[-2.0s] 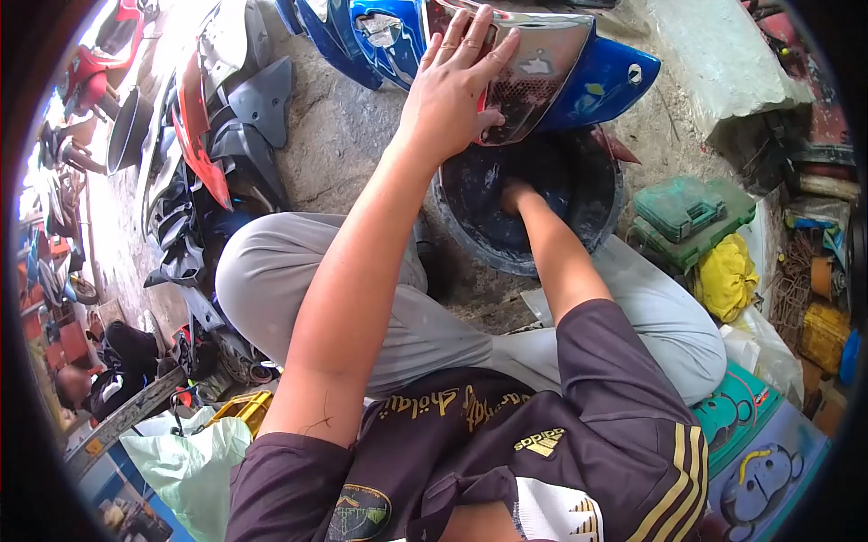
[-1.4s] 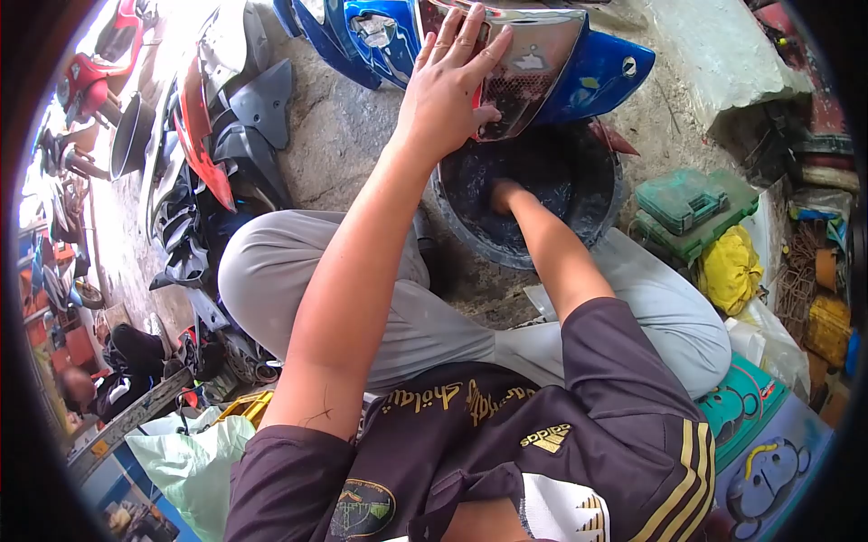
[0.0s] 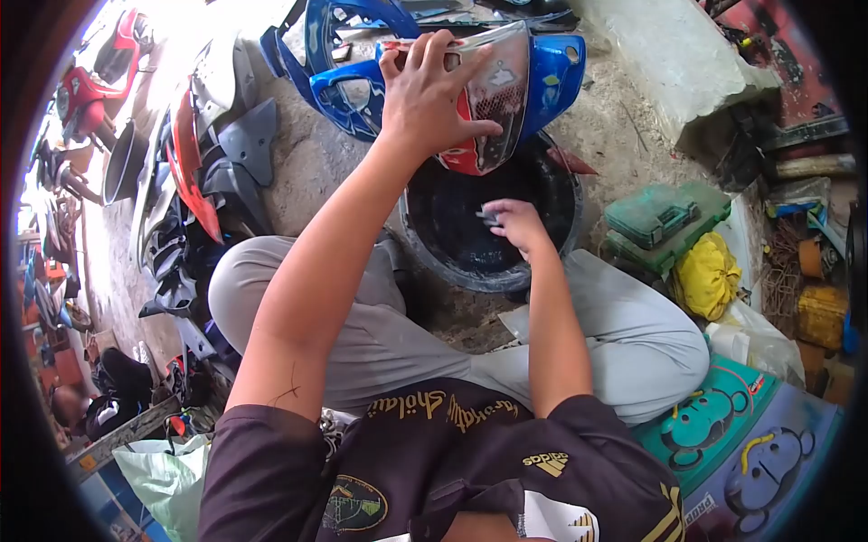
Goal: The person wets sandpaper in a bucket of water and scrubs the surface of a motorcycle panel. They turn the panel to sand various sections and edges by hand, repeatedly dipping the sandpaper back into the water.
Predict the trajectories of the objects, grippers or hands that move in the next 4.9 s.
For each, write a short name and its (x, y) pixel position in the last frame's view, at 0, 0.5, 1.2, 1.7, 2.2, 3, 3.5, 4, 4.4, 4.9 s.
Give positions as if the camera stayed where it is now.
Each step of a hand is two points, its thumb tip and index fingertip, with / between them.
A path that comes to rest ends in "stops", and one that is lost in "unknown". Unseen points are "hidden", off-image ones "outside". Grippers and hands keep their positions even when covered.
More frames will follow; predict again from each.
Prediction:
blue, red and silver motorcycle panel: (472, 98) (465, 93) (459, 88) (459, 86) (458, 86) (458, 85) (463, 93) (454, 96) (451, 99) (446, 97)
small grey sandpaper piece: (488, 217) (486, 149) (492, 150) (495, 148) (494, 147) (475, 159) (524, 116) (463, 128) (491, 75) (495, 70)
left hand: (491, 129)/(495, 49) (493, 118)/(484, 55) (487, 115)/(473, 51) (483, 108)/(472, 46) (484, 110)/(471, 45) (482, 107)/(468, 44) (464, 86)/(469, 51) (443, 97)/(450, 66) (444, 96)/(451, 66) (430, 74)/(446, 61)
right hand: (493, 211)/(480, 204) (485, 164)/(487, 155) (488, 160)/(489, 158) (489, 160)/(492, 155) (492, 157)/(493, 153) (471, 167)/(471, 162) (521, 136)/(522, 126) (475, 142)/(466, 127) (500, 80)/(499, 66) (506, 87)/(499, 66)

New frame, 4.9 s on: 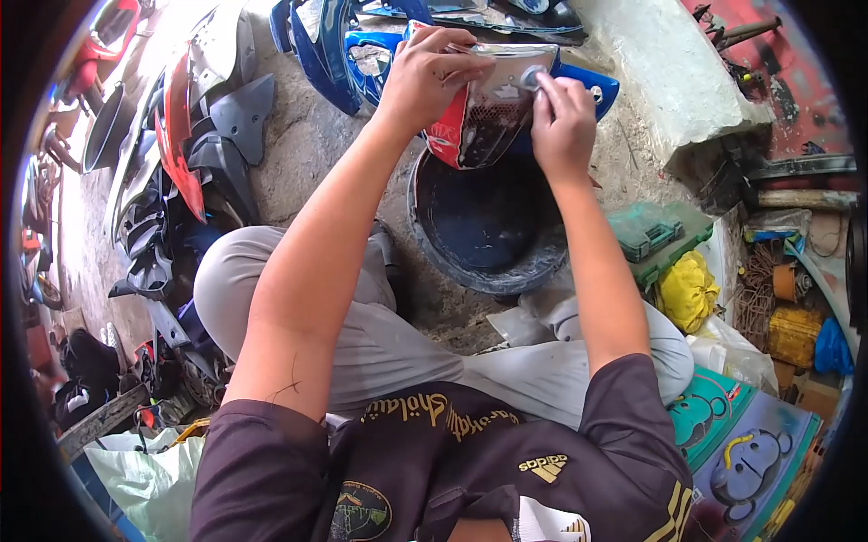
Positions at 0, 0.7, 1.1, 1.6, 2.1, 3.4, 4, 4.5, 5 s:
small grey sandpaper piece: (533, 77) (474, 111) (473, 110) (476, 137) (477, 151) (583, 84) (541, 78) (547, 82) (499, 227)
left hand: (470, 69)/(489, 59) (470, 60)/(475, 41) (463, 59)/(471, 40) (465, 60)/(473, 41) (469, 60)/(483, 37) (484, 120)/(483, 39) (490, 142)/(491, 55) (483, 147)/(492, 59) (487, 141)/(494, 54)
right hand: (540, 95)/(538, 75) (487, 123)/(467, 108) (494, 121)/(474, 104) (496, 154)/(476, 137) (498, 164)/(479, 149) (567, 105)/(585, 80) (546, 116)/(547, 71) (552, 113)/(557, 68) (512, 237)/(509, 225)

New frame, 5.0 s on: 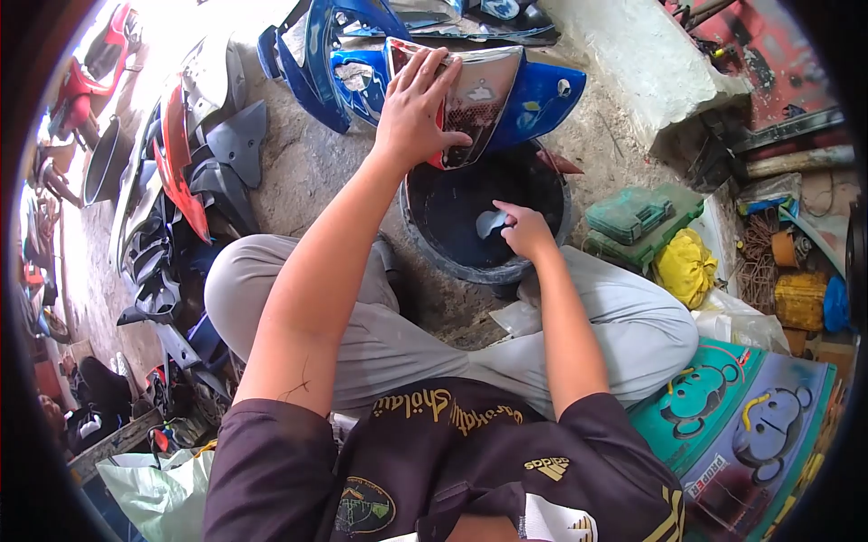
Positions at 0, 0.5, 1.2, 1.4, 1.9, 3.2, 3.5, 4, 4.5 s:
blue, red and silver motorcycle panel: (464, 100) (458, 103) (493, 119) (513, 113) (493, 112) (469, 144) (471, 143) (478, 143) (481, 143)
reddish-brown sandpaper piece: (562, 164) (562, 164) (562, 164) (562, 164) (562, 164) (554, 160) (554, 160) (582, 149) (634, 132)
left hand: (467, 139)/(462, 58) (406, 117)/(460, 60) (466, 127)/(503, 90) (496, 115)/(520, 89) (471, 107)/(456, 73) (457, 173)/(419, 122) (451, 164)/(426, 109) (464, 162)/(479, 102) (466, 155)/(499, 117)
right hand: (503, 230)/(499, 219) (596, 117)/(594, 96) (554, 100)/(569, 97) (572, 77)/(588, 75) (570, 84)/(570, 77) (554, 157)/(554, 164) (554, 159)/(558, 164) (582, 146)/(585, 152) (634, 137)/(624, 108)

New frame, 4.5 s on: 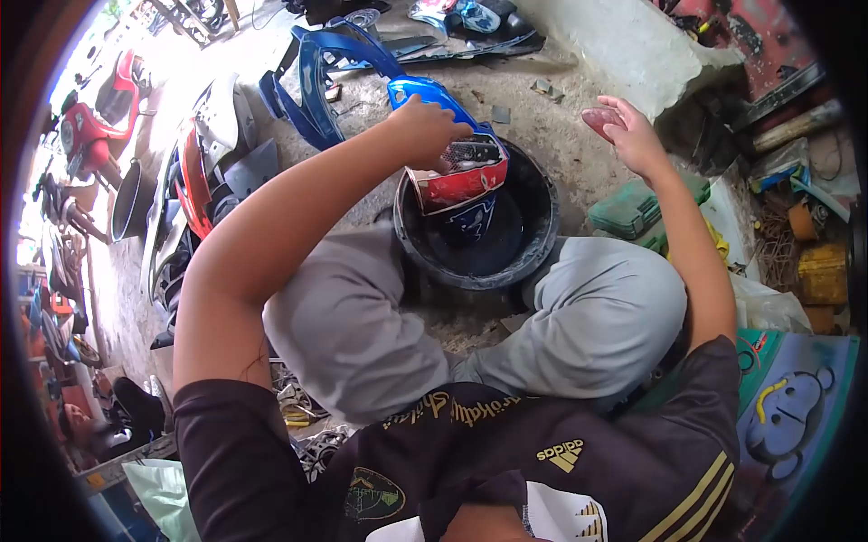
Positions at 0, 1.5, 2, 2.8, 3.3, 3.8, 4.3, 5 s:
blue, red and silver motorcycle panel: (454, 159) (454, 160) (449, 158) (473, 183) (456, 188) stops
reddish-brown sandpaper piece: (601, 122) (524, 128) (519, 138) (546, 134) (515, 134) (522, 149) (498, 180) (465, 189)
left hand: (441, 172)/(469, 132) (450, 144)/(391, 124) (444, 141)/(388, 132) (484, 215)/(442, 181) (445, 207)/(432, 183) (455, 184)/(467, 152) stops
right hand: (605, 127)/(593, 100) (531, 135)/(519, 113) (522, 142)/(523, 124) (542, 141)/(540, 120) (515, 139)/(512, 121) (527, 159)/(521, 139) (500, 201)/(497, 182) (492, 195)/(473, 188)

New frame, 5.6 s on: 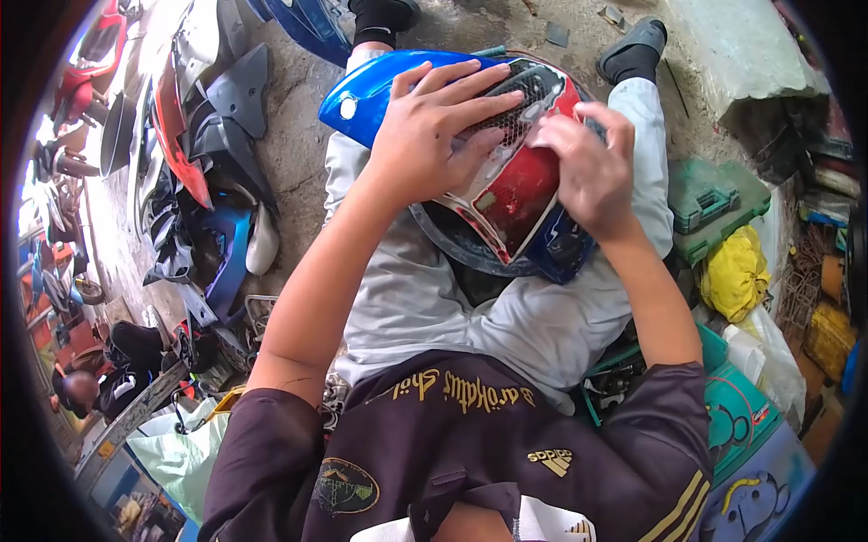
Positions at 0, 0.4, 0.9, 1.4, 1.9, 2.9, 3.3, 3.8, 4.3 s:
reddish-brown sandpaper piece: (537, 135) (503, 176) (533, 137) (519, 163) (483, 210) (548, 140) hidden hidden hidden
left hand: (498, 136)/(519, 100) (497, 136)/(518, 100) (498, 131)/(519, 99) (495, 133)/(521, 98) (490, 132)/(518, 96) (502, 124)/(532, 94) (488, 102)/(525, 89) (490, 97)/(525, 84) (493, 95)/(525, 82)
right hand: (554, 154)/(540, 133) (527, 202)/(509, 186) (544, 164)/(538, 142) (533, 186)/(525, 169) (505, 222)/(491, 207) (557, 161)/(545, 140) (506, 221)/(492, 199) (521, 196)/(505, 174) (523, 188)/(511, 163)

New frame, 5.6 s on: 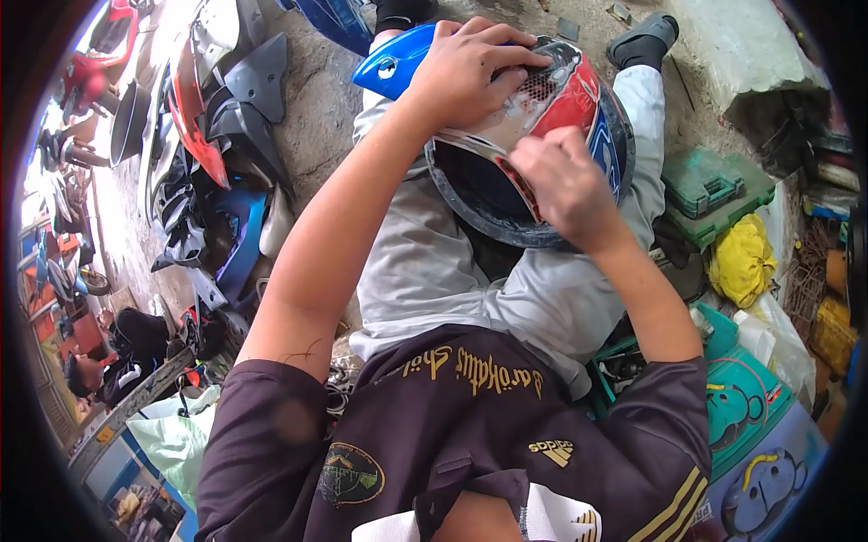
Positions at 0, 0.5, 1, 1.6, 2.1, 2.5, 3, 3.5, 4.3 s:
blue, red and silver motorcycle panel: (522, 119) (523, 119) (527, 119) (526, 116) (525, 118) (528, 118) (524, 123) (533, 120) (533, 104)
reddish-brown sandpaper piece: hidden hidden hidden hidden hidden hidden (574, 153) (618, 206) (606, 144)
right hand: (526, 175)/(514, 152) (548, 147)/(538, 122) (566, 130)/(555, 108) (562, 137)/(552, 112) (556, 136)/(549, 113) (530, 178)/(520, 157) (578, 167)/(579, 153) (632, 194)/(629, 179) (606, 156)/(609, 146)

